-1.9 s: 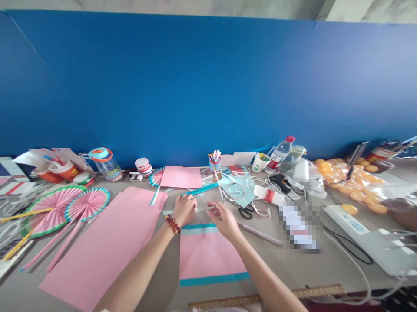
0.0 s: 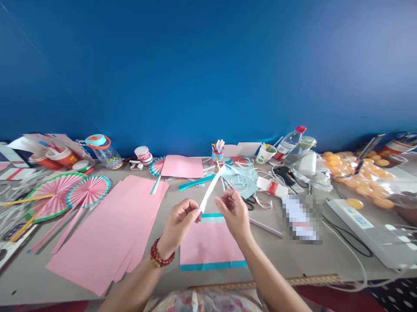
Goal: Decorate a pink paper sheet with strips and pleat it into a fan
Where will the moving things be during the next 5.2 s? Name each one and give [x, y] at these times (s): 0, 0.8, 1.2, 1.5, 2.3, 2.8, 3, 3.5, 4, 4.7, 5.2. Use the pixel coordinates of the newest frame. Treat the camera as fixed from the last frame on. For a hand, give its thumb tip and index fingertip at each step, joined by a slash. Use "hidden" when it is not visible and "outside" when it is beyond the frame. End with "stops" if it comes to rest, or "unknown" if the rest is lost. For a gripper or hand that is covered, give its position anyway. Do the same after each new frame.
long light blue paper strip: [211, 188] [191, 197] [194, 197] [195, 197] [189, 202] [203, 196] [205, 211] [154, 213] [184, 216] [185, 215] [189, 215]
white tape backing strip: hidden hidden hidden hidden hidden hidden [208, 189] [237, 172] hidden hidden hidden
left hand: [199, 208]/[199, 216] [201, 217]/[202, 223] [200, 216]/[201, 223] [201, 218]/[203, 226] [204, 220]/[206, 230] [202, 219]/[203, 227] [198, 219]/[200, 229] [134, 217]/[131, 230] [172, 217]/[171, 229] [176, 215]/[177, 209] [180, 215]/[185, 214]
right hand: [217, 198]/[222, 200] [211, 215]/[206, 220] [211, 215]/[207, 220] [210, 218]/[209, 226] [213, 219]/[210, 226] [216, 217]/[213, 225] [220, 208]/[218, 214] [245, 180]/[245, 187] [194, 230]/[188, 207] [197, 216]/[195, 216] [198, 216]/[197, 217]

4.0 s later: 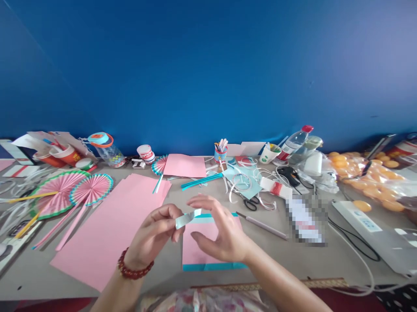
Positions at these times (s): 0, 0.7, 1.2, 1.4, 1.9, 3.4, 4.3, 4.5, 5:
long light blue paper strip: [188, 218] [189, 216] [193, 216] [196, 216] [194, 210] [211, 257] stops
left hand: [176, 218]/[175, 230] [180, 216]/[181, 210] [184, 216]/[189, 215] [182, 216]/[186, 217] [167, 207]/[167, 209] [183, 253]/[184, 257] [182, 256]/[183, 260] stops
right hand: [198, 232]/[193, 209] [201, 217]/[200, 218] [202, 218]/[202, 219] [203, 219]/[201, 210] [231, 220]/[232, 217] [241, 258]/[240, 264] stops

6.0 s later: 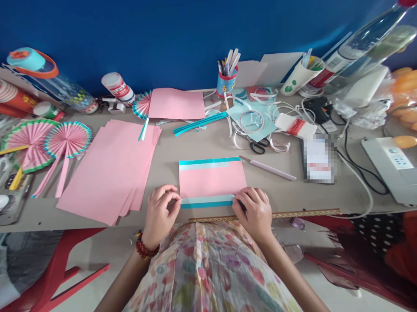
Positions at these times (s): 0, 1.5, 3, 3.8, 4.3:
left hand: [178, 199]/[180, 201] [179, 199]/[180, 201] [208, 235]/[212, 200] [195, 223]/[196, 195] [191, 193]/[192, 172]
right hand: [235, 198]/[236, 201] [235, 198]/[234, 202] [220, 218]/[219, 197] [231, 215]/[233, 194] [223, 211]/[225, 190]

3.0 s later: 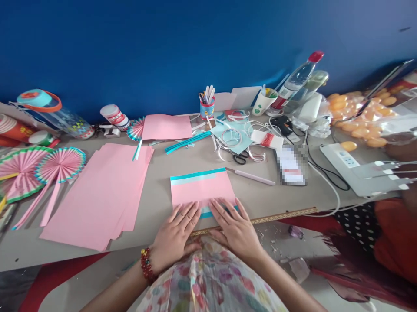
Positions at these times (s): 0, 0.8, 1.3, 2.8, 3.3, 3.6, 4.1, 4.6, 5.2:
pink sheet with blue borders: [202, 192] [202, 192] [202, 192] [202, 192] [202, 192] [202, 192] [202, 192] [202, 192] [195, 183]
bunch of teal paper strips: [188, 142] [188, 142] [188, 142] [188, 142] [188, 142] [178, 141] [188, 112] [185, 104] [185, 104]
light blue paper strip: hidden hidden hidden [152, 144] [157, 142] [163, 144] stops
left hand: [203, 247]/[204, 211] [190, 236]/[188, 207] [184, 206]/[184, 185] [174, 183]/[181, 183] [172, 182]/[180, 182] [173, 183]/[180, 181] [173, 183]/[180, 182] [169, 180]/[175, 179] [171, 184]/[179, 176]
right hand: [213, 228]/[209, 206] [224, 224]/[222, 202] [215, 221]/[214, 199] [160, 144]/[160, 145] [167, 140]/[164, 138] [196, 140]/[192, 138] [203, 129]/[201, 131] [203, 135]/[200, 135] [203, 136]/[201, 136]

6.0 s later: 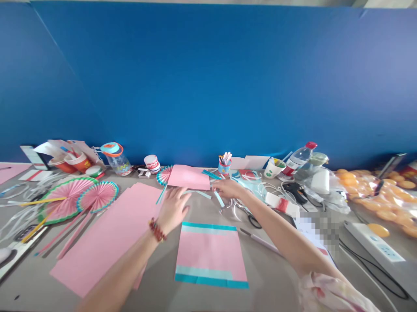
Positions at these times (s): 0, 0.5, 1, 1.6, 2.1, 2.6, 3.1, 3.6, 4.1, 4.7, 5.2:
plain pink paper sheet: [189, 178] [193, 169] [194, 171] [194, 175] [191, 177] [190, 176] [188, 165] [170, 141] [186, 163] stops
short light blue paper strip: [219, 198] [223, 201] [222, 205] [218, 199] [221, 217] [224, 230] [224, 229] [223, 228] [227, 231] [225, 232] [224, 231]
light blue paper strip: hidden hidden hidden hidden hidden hidden [191, 184] [191, 184] [191, 184] [194, 184] [186, 162]
left hand: [186, 205]/[193, 196] [187, 168]/[189, 168] [188, 171]/[191, 171] [185, 176]/[188, 175] [184, 183]/[188, 183] [183, 179]/[184, 182] [174, 162]/[175, 162] [173, 162]/[177, 160] [185, 176]/[188, 176] [189, 183]/[190, 185] [185, 168]/[185, 172]
right hand: [221, 193]/[213, 193] [221, 195]/[215, 192] [223, 197]/[218, 197] [225, 191]/[220, 188] [229, 210]/[228, 210] [234, 223]/[233, 224] [235, 222]/[233, 223] [234, 222]/[233, 221] [237, 223]/[236, 224] [234, 226]/[233, 227] [233, 226]/[232, 226]

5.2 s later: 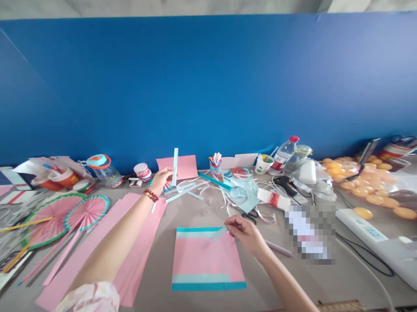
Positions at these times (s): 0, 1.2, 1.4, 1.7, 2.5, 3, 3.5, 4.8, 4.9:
short light blue paper strip: [218, 232] [218, 234] [222, 235] [225, 234] [228, 233] stops
light blue paper strip: [175, 166] [187, 186] stops
left hand: [176, 173]/[177, 176] [204, 245]/[209, 241] [210, 249]/[214, 244] [217, 251]/[220, 240] [222, 255]/[223, 236] stops
right hand: [226, 227]/[226, 227] [231, 231]/[230, 229] [236, 233]/[233, 232] [240, 234]/[237, 233] [240, 233]/[237, 232] [241, 233]/[237, 232] [241, 233]/[237, 232] [241, 232]/[237, 232] [243, 230]/[240, 231]

